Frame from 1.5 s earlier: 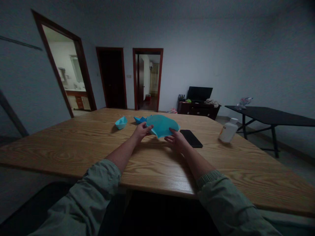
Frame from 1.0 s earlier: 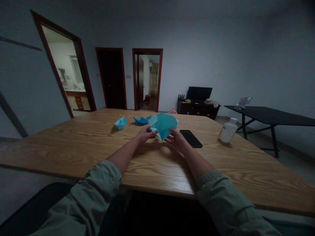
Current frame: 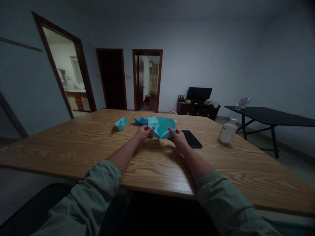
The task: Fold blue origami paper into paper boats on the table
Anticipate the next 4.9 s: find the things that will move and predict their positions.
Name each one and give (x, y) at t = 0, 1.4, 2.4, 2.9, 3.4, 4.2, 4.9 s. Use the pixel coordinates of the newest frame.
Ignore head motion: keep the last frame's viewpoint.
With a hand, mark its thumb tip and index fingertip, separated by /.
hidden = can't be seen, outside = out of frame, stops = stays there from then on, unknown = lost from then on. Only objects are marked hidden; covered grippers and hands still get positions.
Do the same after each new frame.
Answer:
light blue paper sheet: (162, 127) (161, 127) (167, 122) (168, 122) (160, 124) (158, 127) (164, 128)
left hand: (155, 127)/(154, 129) (160, 136)/(160, 131) (164, 137)/(162, 131) (164, 136)/(161, 135) (159, 128)/(159, 127) (158, 129)/(154, 126) (163, 133)/(156, 133)
right hand: (169, 128)/(169, 129) (162, 132)/(164, 130) (162, 132)/(164, 132) (167, 132)/(167, 134) (161, 130)/(161, 130) (162, 134)/(162, 125) (162, 130)/(160, 129)

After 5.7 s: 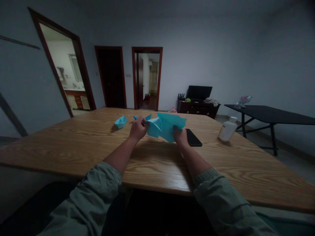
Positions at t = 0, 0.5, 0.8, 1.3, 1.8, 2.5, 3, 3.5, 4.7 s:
light blue paper sheet: (164, 126) (160, 125) (158, 128) (154, 134) (153, 140) (152, 142) (152, 143) (152, 143) (155, 142)
left hand: (149, 122)/(146, 124) (139, 119)/(136, 119) (138, 122)/(137, 123) (136, 129)/(133, 132) (139, 130)/(135, 124) (135, 133)/(134, 132) (134, 134)/(134, 130) (131, 133)/(132, 130) (152, 139)/(150, 134)

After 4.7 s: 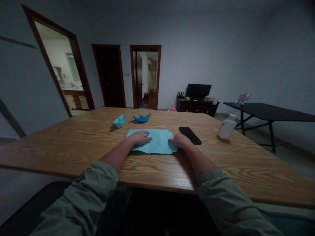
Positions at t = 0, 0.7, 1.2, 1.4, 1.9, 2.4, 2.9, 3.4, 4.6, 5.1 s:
light blue paper sheet: (155, 141) (149, 142) (149, 142) (149, 142) (149, 142) (149, 142) (143, 141) (144, 141) (150, 143) (150, 143)
right hand: (169, 140)/(175, 140) (165, 136)/(167, 134) (162, 135)/(166, 133) (152, 134)/(154, 133) (157, 136)/(162, 131) (160, 134)/(166, 130) (162, 133)/(167, 129) stops

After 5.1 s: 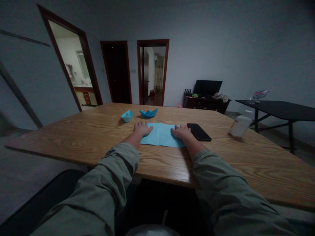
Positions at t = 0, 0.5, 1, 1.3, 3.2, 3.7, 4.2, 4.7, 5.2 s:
darker blue origami paper boat: (148, 113) (148, 113) (148, 113) (148, 113) hidden (165, 122) stops
left hand: (153, 127)/(147, 122) (154, 127)/(149, 122) (155, 127)/(149, 123) (154, 126)/(148, 122) (156, 111)/(158, 115) (158, 118)/(162, 121) (163, 122)/(163, 116) (165, 123)/(164, 116) (166, 120)/(164, 120)
right hand: (172, 128)/(176, 126) (154, 128)/(156, 127) (164, 127)/(169, 125) (169, 128)/(174, 125) unknown

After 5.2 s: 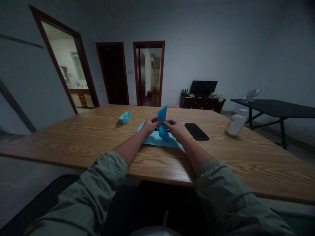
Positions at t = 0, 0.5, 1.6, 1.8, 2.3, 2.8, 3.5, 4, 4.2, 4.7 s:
left hand: (164, 120)/(162, 121) (163, 120)/(162, 118) (162, 121)/(160, 110) (154, 112)/(151, 110) (155, 111)/(155, 114) unknown
right hand: (163, 122)/(163, 123) (165, 120)/(164, 119) (171, 118)/(170, 115) (174, 117)/(173, 113) (166, 118)/(164, 118) (170, 115)/(168, 117) (169, 116)/(169, 119) (165, 124)/(168, 115) (160, 131)/(160, 116) (164, 127)/(163, 115)

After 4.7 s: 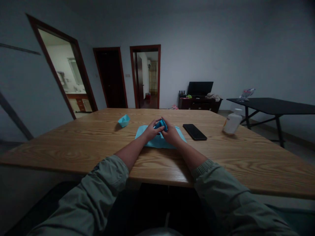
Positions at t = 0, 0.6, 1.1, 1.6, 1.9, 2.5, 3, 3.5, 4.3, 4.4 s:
darker blue origami paper boat: (160, 125) (161, 126) (160, 134) (159, 132) (160, 127) (160, 124) (161, 125) (158, 126) stops
left hand: (164, 127)/(162, 119) (157, 128)/(161, 122) (162, 140)/(160, 134) (156, 138)/(155, 132) (155, 131)/(155, 129) (155, 125)/(155, 122) (156, 125)/(156, 120) (158, 123)/(152, 115) (159, 133)/(163, 123) (158, 132)/(162, 123)
right hand: (162, 129)/(161, 118) (166, 127)/(163, 118) (161, 139)/(160, 132) (165, 138)/(164, 133) (166, 133)/(165, 130) (168, 125)/(167, 123) (166, 126)/(166, 123) (156, 136)/(158, 123) (162, 132)/(160, 124) (162, 131)/(160, 124)

